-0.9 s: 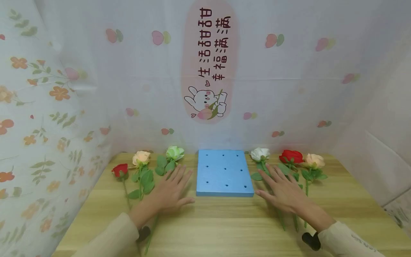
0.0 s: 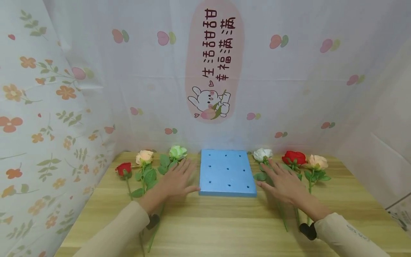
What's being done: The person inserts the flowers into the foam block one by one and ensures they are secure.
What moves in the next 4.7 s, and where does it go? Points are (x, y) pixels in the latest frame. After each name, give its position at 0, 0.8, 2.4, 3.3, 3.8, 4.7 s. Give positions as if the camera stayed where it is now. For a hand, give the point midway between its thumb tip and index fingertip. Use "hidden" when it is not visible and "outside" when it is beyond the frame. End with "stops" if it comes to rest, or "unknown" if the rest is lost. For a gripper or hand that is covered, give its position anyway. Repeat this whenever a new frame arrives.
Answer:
peach rose: (313, 176) (313, 176) (313, 176) hidden hidden (307, 133)
left hand: (200, 175) (201, 161) (201, 170) (201, 173) stops
right hand: (263, 175) (291, 160) unknown

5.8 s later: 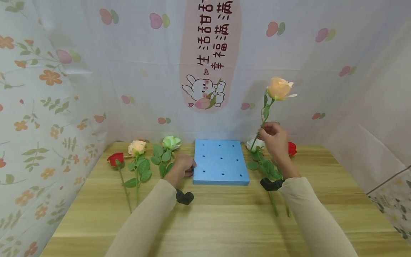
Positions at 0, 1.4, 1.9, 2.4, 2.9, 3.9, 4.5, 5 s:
peach rose: (267, 113) (256, 112) (256, 115) (257, 115) (261, 118) stops
right hand: (264, 128) (250, 125) (248, 128) (248, 128) (251, 130) (276, 141) (287, 153) unknown

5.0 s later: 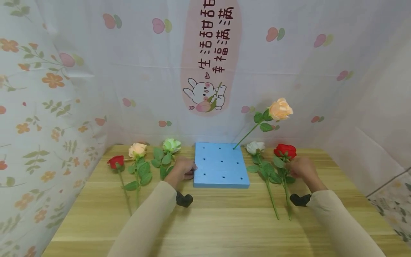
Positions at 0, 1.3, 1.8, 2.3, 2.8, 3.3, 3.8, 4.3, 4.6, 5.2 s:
large red rose: (284, 171) (284, 170) (290, 155) (297, 146) (298, 139) (297, 128) (281, 118) (260, 115) (248, 115) (242, 117)

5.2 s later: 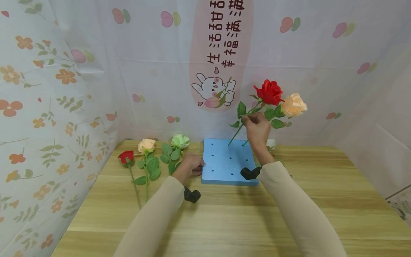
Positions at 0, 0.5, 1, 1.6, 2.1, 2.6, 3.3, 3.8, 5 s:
right hand: (248, 117) (245, 117) (245, 118) (245, 119) (246, 121) (252, 125) (263, 133) (271, 142) (273, 158)

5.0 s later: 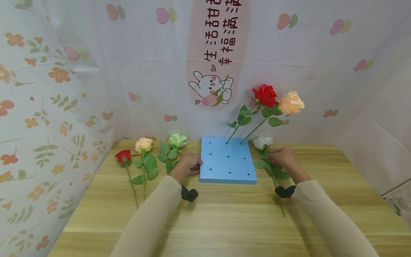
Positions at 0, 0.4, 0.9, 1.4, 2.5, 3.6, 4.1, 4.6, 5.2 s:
white rose: (269, 164) (269, 164) (269, 164) (272, 158) (284, 147) (255, 123) (237, 113) (230, 114) (228, 114)
right hand: (271, 156) (269, 160) (271, 160) (275, 154) (290, 146) (261, 122) (242, 112) (235, 108) (231, 109)

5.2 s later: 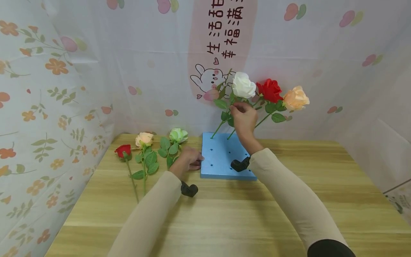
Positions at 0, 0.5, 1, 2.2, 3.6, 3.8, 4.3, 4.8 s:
left hand: (204, 157) (205, 157) (205, 157) (205, 158) (173, 157) (170, 161) (169, 176) (166, 176)
right hand: (234, 105) (236, 104) (237, 105) (244, 121) (257, 155) (257, 158) (256, 165) (255, 166)

